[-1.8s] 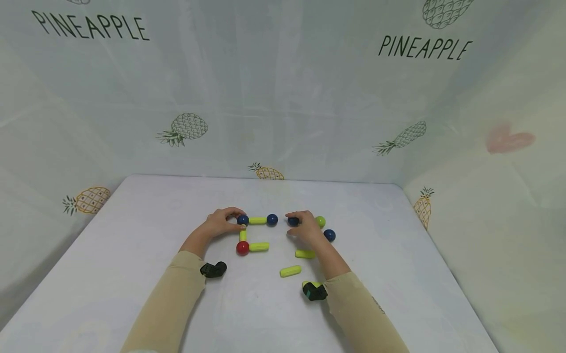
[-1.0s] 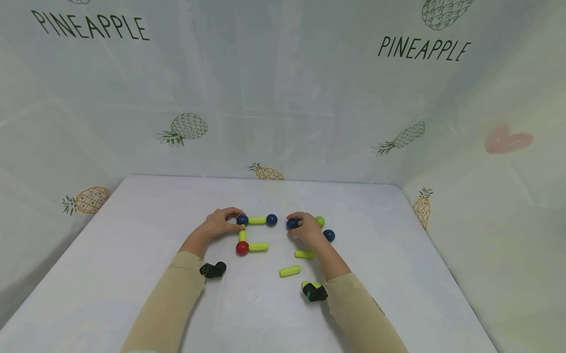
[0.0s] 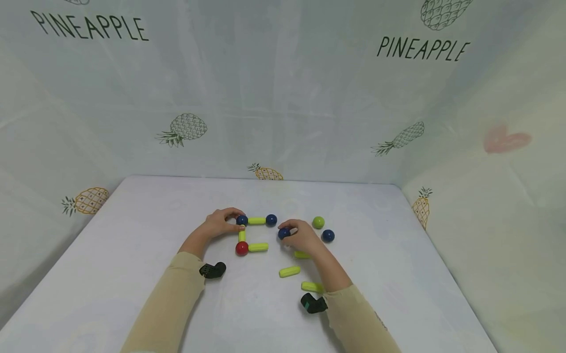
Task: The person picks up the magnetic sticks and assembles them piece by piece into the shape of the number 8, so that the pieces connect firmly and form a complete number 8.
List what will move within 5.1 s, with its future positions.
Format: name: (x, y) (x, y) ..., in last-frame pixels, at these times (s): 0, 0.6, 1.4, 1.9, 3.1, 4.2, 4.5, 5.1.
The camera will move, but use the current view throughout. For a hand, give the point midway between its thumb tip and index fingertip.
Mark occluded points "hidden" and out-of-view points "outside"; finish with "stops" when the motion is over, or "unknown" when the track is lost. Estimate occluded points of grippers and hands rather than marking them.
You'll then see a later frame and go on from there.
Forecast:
blue magnetic ball: (284, 233) (279, 240) (274, 246) stops
right hand: (281, 238) (277, 245) (272, 250) (272, 251) (280, 256) (286, 277) (287, 279) (287, 273)

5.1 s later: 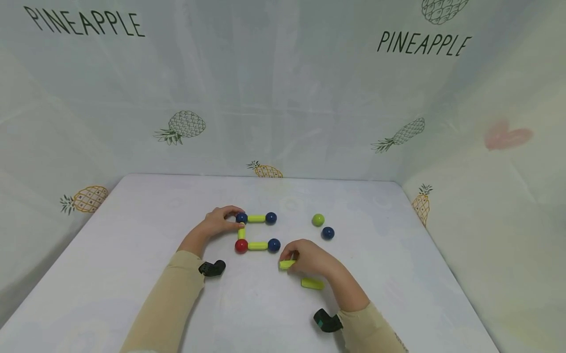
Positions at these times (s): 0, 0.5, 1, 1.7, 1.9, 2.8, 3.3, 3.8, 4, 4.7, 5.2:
lime green magnetic stick: (288, 264) (282, 249) (277, 234) (274, 227) stops
right hand: (287, 271) (280, 254) (274, 235) (273, 225) (273, 223) (273, 227) (274, 229) (276, 236) (276, 242) (276, 247) (285, 252)

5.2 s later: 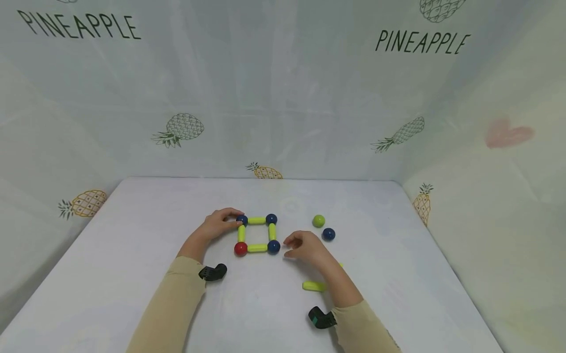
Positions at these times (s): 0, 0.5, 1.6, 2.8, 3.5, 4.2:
lime green magnetic stick: (300, 253) (300, 253) (301, 255) (266, 261) (253, 270) (244, 271)
right hand: (285, 253) (298, 256) (298, 259) (262, 266) (247, 270) (240, 269)

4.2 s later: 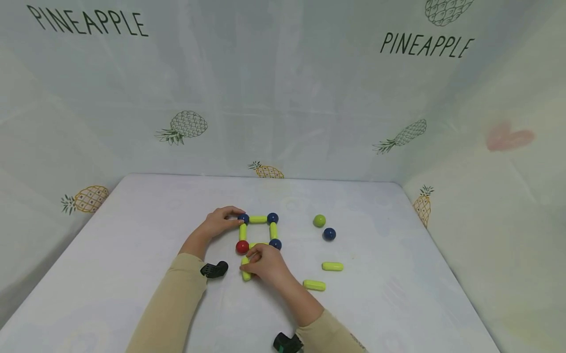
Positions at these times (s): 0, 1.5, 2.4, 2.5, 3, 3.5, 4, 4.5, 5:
left hand: (243, 220) (243, 219) (238, 218) (238, 221) (239, 234) (241, 243) (242, 247) (242, 247) (248, 245)
right hand: (242, 267) (241, 267) (252, 268) (256, 267) (280, 266) (296, 271) (304, 281) (308, 289) (313, 276)

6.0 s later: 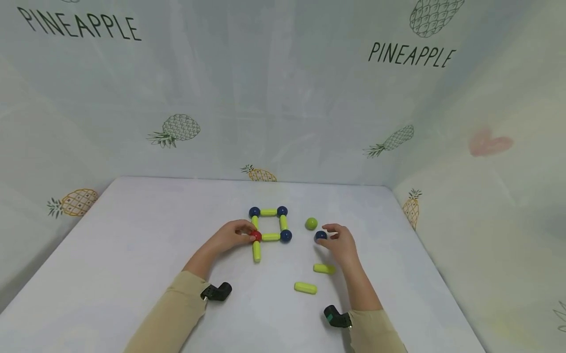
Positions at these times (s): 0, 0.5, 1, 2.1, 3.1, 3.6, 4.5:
blue magnetic ball: (321, 236) (321, 236) (314, 236) (281, 252) (267, 263) stops
right hand: (323, 236) (321, 238) (314, 238) (277, 255) (266, 268) stops

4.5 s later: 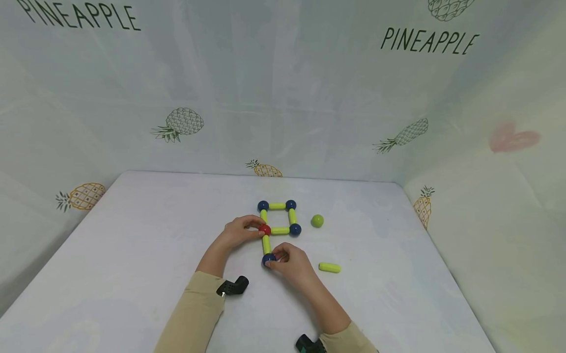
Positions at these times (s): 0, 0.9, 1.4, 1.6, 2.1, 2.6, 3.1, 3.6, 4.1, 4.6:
lime green magnetic stick: (310, 287) (310, 287) (310, 287) (310, 287) (310, 287) (310, 287) (310, 286) (309, 285) (301, 272) (292, 263)
right hand: (269, 263) (277, 261) (292, 260) (298, 263) (304, 275) (306, 287) (308, 292) (307, 292) (300, 278) (290, 268)

